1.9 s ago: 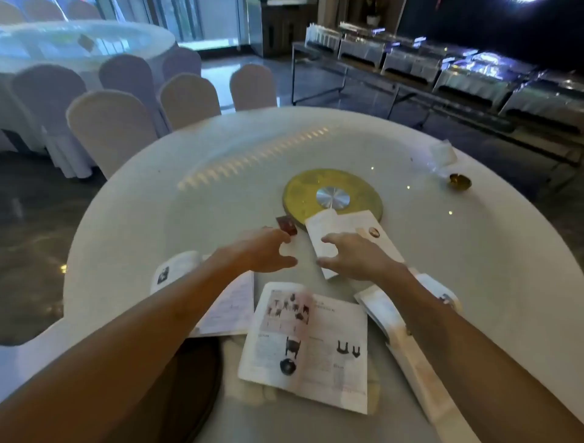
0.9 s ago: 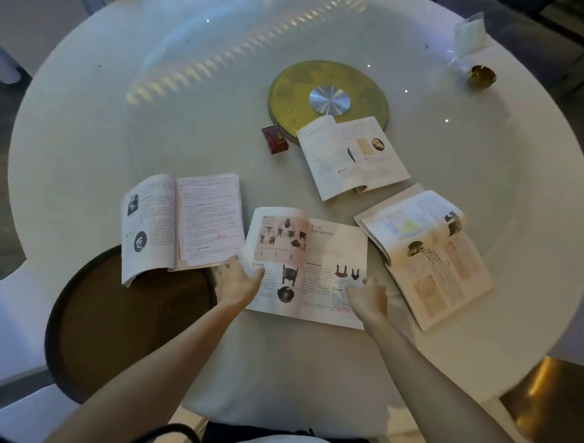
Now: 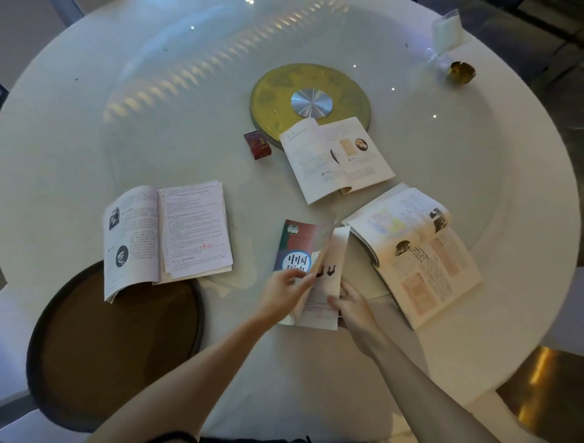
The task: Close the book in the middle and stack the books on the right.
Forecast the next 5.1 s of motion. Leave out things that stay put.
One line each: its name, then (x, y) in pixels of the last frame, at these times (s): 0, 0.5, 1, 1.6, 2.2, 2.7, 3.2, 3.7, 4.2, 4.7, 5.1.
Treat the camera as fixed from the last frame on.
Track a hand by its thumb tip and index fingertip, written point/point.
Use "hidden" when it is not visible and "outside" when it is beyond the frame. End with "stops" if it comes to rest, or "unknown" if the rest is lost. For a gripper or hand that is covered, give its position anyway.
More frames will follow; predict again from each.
Chinese history textbook with yellow cover: (413, 252) (413, 252) (413, 252) (418, 251) (422, 250) (434, 280) (436, 280) (389, 256) (312, 271) (300, 275) (299, 271)
left hand: (315, 275)/(315, 284) (300, 320)/(304, 291) (360, 255)/(351, 244) (386, 232)/(361, 209) (407, 242)/(384, 230) (396, 260)/(366, 245) (419, 259)/(413, 248) (369, 250)/(348, 239) (286, 268)/(281, 259) (268, 272)/(265, 259) (269, 271)/(268, 260)
right hand: (330, 292)/(323, 277) (325, 295)/(323, 293) (413, 299)/(414, 303) (442, 297)/(439, 301) (453, 292)/(454, 285) (481, 317)/(479, 304) (474, 306)/(471, 294) (424, 279)/(410, 251) (340, 277)/(334, 281) (331, 291)/(329, 289) (330, 272)/(328, 277)

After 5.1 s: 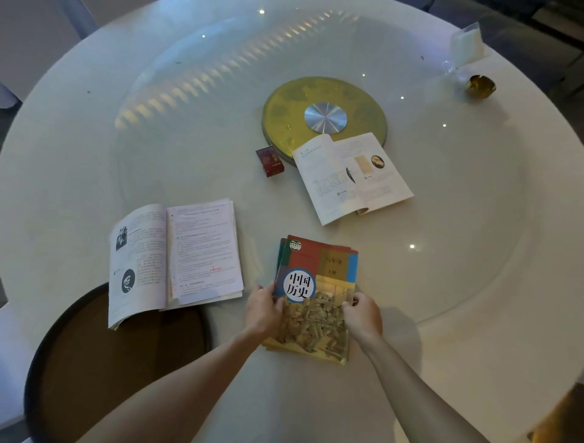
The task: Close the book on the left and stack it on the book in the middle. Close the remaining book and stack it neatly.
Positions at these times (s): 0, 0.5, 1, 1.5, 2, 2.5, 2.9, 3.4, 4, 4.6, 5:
world history textbook with ship on the cover: (172, 258) (172, 258) (194, 260) (197, 258) (208, 256) (226, 271) (271, 280) (306, 284) (307, 294) (300, 303) (300, 303)
left hand: (281, 298)/(280, 285) (204, 261)/(199, 253) (130, 271)/(102, 278) (135, 269)/(129, 279) (187, 263)/(197, 271) (175, 271)/(182, 286) (228, 269)/(239, 273) (271, 272)/(270, 272) (287, 275)/(272, 258) (329, 187)/(311, 199) (346, 178)/(334, 193)
right hand: (347, 301)/(344, 305) (278, 253)/(285, 248) (222, 254)/(236, 255) (221, 261)/(224, 260) (215, 244)/(202, 258) (227, 275)/(221, 256) (280, 284)/(282, 282) (330, 290)/(326, 291) (341, 282)/(351, 280) (395, 185)/(404, 185) (386, 189)/(403, 192)

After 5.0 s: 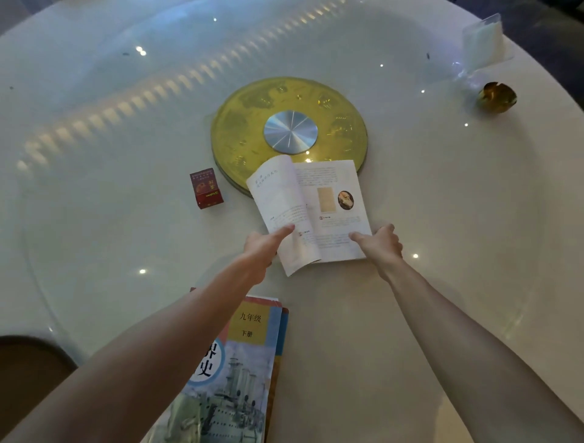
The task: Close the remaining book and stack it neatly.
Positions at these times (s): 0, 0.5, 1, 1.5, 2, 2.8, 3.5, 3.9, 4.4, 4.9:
beige world history book: (312, 213) (313, 221) (313, 257) (320, 261) (247, 346) (223, 380) (225, 381) (230, 375) stops
left hand: (292, 223)/(280, 237) (295, 231)/(294, 224) (294, 245)/(314, 257) (275, 322)/(275, 295) (191, 403)/(208, 350) (172, 395)/(174, 379) (167, 419)/(180, 410) (174, 379)/(177, 360) (182, 385)/(194, 364) (227, 314)/(230, 283)
right hand: (351, 234)/(376, 236) (348, 260)/(342, 253) (329, 279)/(326, 246) (345, 349)/(338, 297) (304, 366)/(275, 358) (260, 406)/(257, 436) (251, 411)/(256, 392) (265, 419)/(285, 389) (257, 405)/(268, 374) outside

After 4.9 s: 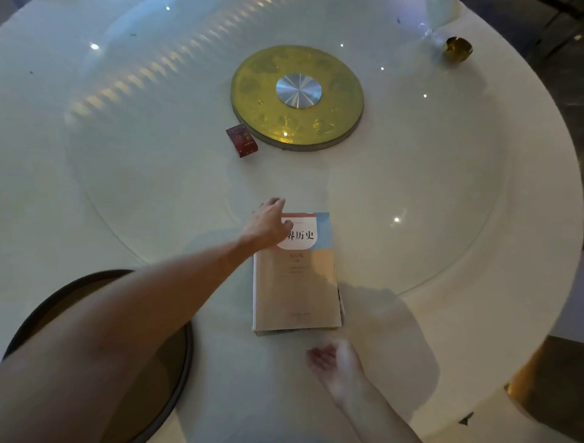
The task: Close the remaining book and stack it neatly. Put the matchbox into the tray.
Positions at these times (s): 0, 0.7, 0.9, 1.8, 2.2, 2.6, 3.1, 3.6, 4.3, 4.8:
beige world history book: (295, 272) (294, 271) (292, 271) (292, 272) (293, 259) (290, 244) stops
small red matchbox: (242, 141) (242, 141) (242, 141) (242, 141) (242, 141) (242, 141) (242, 141) (231, 157) (124, 273) (132, 329)
left hand: (289, 222)/(283, 204) (291, 227)/(291, 221) (287, 223)/(282, 206) (256, 271)/(264, 264) (265, 257)/(270, 259) (247, 205)/(241, 208) (238, 152)/(240, 150) (225, 163)/(220, 166) (112, 285)/(111, 285) (134, 345)/(128, 346)
right hand: (324, 352)/(321, 349) (301, 325)/(305, 319) (307, 336)/(305, 332) (323, 262)/(322, 265) (324, 254)/(329, 264) (312, 202)/(320, 201) (260, 145)/(262, 133) (238, 162)/(242, 161) (132, 279)/(138, 273) (133, 325)/(140, 314)

